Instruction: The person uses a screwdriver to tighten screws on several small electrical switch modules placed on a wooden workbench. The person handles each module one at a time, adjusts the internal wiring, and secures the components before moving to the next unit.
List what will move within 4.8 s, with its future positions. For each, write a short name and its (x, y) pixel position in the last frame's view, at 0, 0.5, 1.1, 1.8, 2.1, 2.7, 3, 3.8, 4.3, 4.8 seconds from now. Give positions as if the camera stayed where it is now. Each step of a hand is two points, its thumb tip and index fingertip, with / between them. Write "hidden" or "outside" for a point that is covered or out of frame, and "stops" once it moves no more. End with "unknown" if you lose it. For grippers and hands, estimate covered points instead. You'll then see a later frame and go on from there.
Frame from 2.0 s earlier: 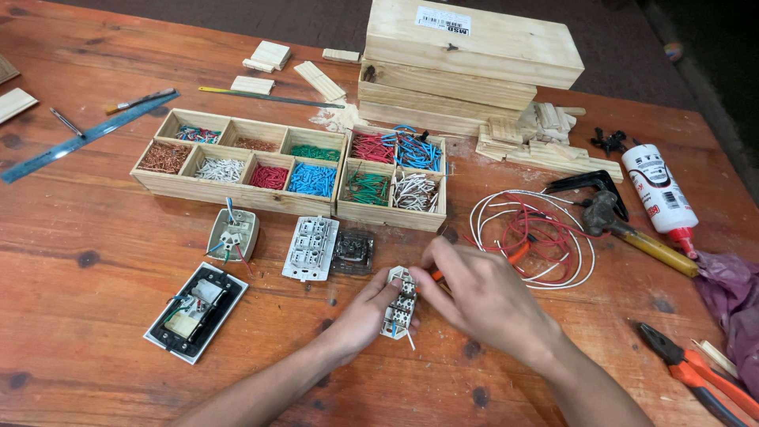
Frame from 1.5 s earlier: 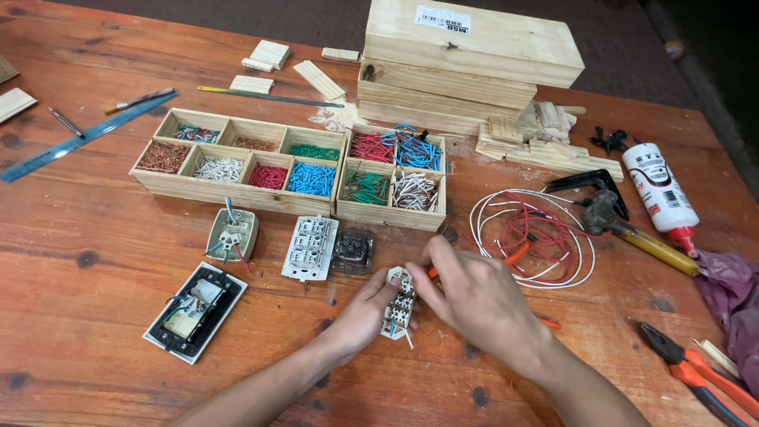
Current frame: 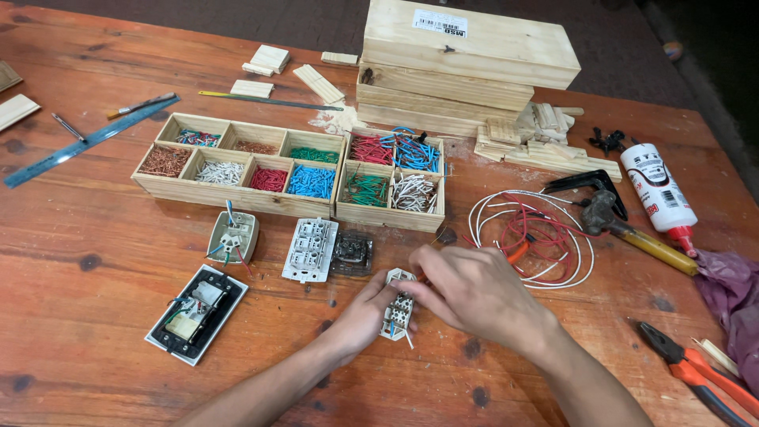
orange-handled screwdriver: (423, 282) (435, 287) (437, 290) (432, 286) (431, 284) (431, 283) (432, 296) (427, 282) (427, 276) (427, 276)
right hand: (409, 283)/(421, 267) (421, 289)/(424, 271) (425, 298)/(424, 278) (419, 297)/(427, 278) (422, 294)/(429, 281) (415, 290)/(430, 272) (425, 306)/(422, 287) (420, 297)/(418, 275) (418, 290)/(423, 268) (420, 289)/(421, 268)

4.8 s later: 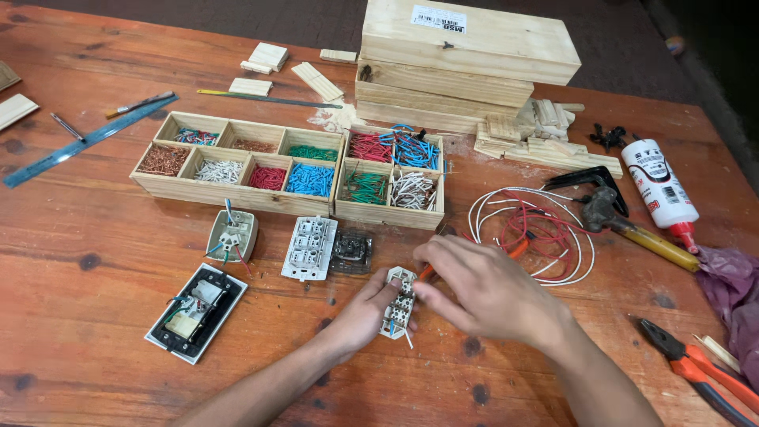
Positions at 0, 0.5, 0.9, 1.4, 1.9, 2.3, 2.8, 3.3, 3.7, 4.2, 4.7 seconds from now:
orange-handled screwdriver: (426, 274) (427, 277) (426, 286) (420, 293) (424, 298) (426, 302) (421, 300) stops
left hand: (401, 279)/(409, 283) (402, 279)/(409, 282) (401, 278)/(408, 282) (398, 277)/(407, 283) (397, 277)/(402, 272) (398, 277)/(407, 279) (398, 275)/(408, 279) (397, 275)/(406, 281) (397, 274)/(407, 276) (396, 277)/(406, 276) (396, 277)/(406, 265)
right hand: (418, 287)/(419, 265) (419, 291)/(420, 266) (418, 294)/(423, 281) (403, 303)/(423, 288) (406, 306)/(416, 279) (427, 312)/(416, 286) (416, 307)/(407, 301) (466, 334)/(415, 302) (414, 307)/(406, 296) (411, 312)/(408, 311) (410, 311)/(401, 282)

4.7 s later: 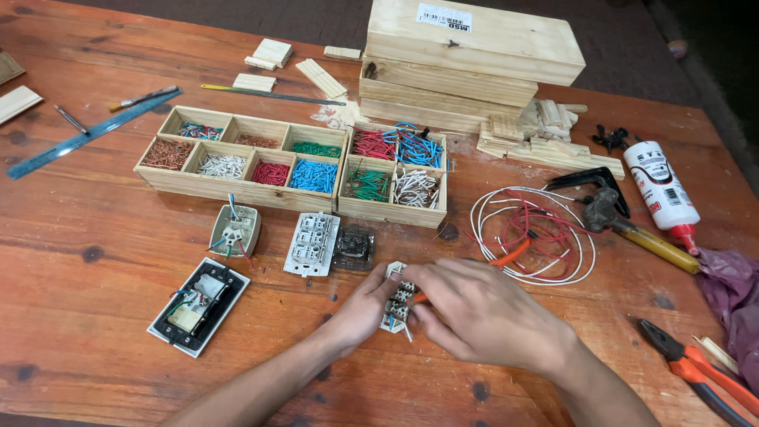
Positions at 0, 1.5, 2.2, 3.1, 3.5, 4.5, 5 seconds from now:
orange-handled screwdriver: (420, 298) (426, 291) (451, 263) (442, 273) (442, 272) (445, 260) (449, 261)
left hand: (399, 274)/(409, 262) (402, 275)/(413, 278) (403, 275)/(413, 275) (404, 278)/(411, 277) stops
right hand: (414, 308)/(405, 278) (419, 304)/(415, 276) (438, 275)/(448, 257) (433, 284)/(430, 253) (436, 282)/(432, 258) (424, 261)/(435, 237) (438, 263)/(445, 250)

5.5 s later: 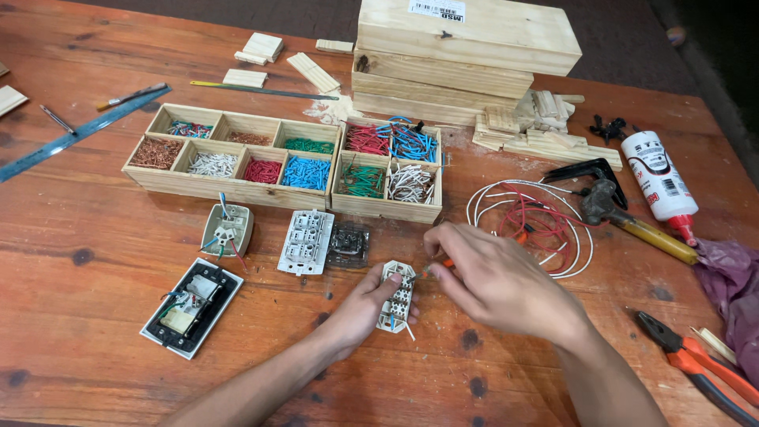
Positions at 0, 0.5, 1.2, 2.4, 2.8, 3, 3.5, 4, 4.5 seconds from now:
orange-handled screwdriver: (446, 263) (440, 252) (447, 251) (438, 263) (437, 285) (433, 275) (431, 284) (433, 273) (426, 268)
right hand: (434, 265)/(438, 252) (426, 268)/(434, 237) (431, 252)/(443, 243) (419, 253)/(434, 248) (419, 286)/(423, 266) (427, 288)/(427, 269) (432, 295)/(421, 273) (429, 284)/(427, 264) (418, 282)/(422, 256)

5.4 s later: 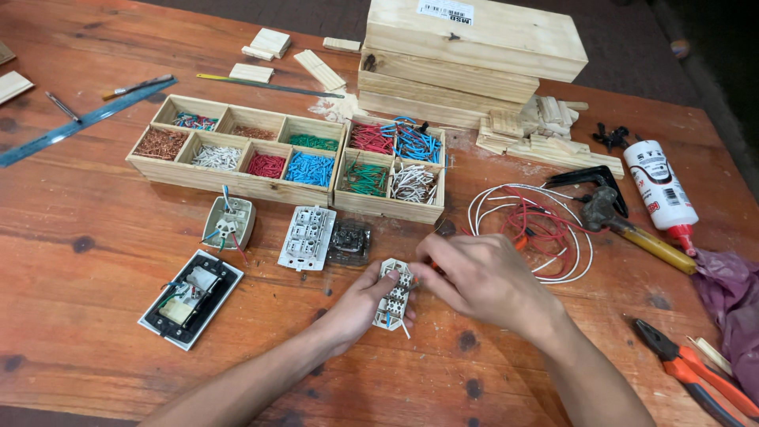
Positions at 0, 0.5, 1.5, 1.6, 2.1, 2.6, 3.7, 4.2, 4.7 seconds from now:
orange-handled screwdriver: (432, 266) (430, 272) (429, 278) (432, 274) (433, 282) (435, 284) (436, 271) (436, 275) (421, 282)
left hand: (399, 272)/(407, 275) (398, 272)/(404, 277) (399, 274)/(404, 278) (400, 272)/(403, 276) (398, 271)/(403, 276) (399, 272)/(404, 274) (397, 268)/(398, 263) stops
right hand: (417, 271)/(426, 262) (422, 288)/(423, 259) (419, 294)/(423, 268) (419, 283)/(427, 261) (426, 287)/(427, 271) (433, 290)/(430, 271) (418, 286)/(432, 262) (409, 283)/(453, 282) (414, 302)/(436, 288)

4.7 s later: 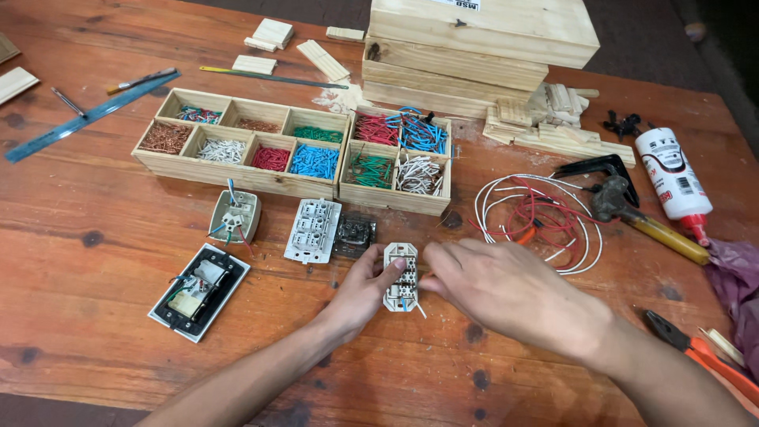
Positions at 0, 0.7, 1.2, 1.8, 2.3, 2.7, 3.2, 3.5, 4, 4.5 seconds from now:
right hand: (422, 294)/(445, 280) (415, 297)/(443, 269) (427, 295)/(460, 283) (427, 298)/(451, 280) (431, 286)/(431, 265) (431, 294)/(429, 272) (415, 302)/(420, 275) (438, 309)/(413, 288) (417, 299)/(411, 272) (429, 293)/(429, 277)

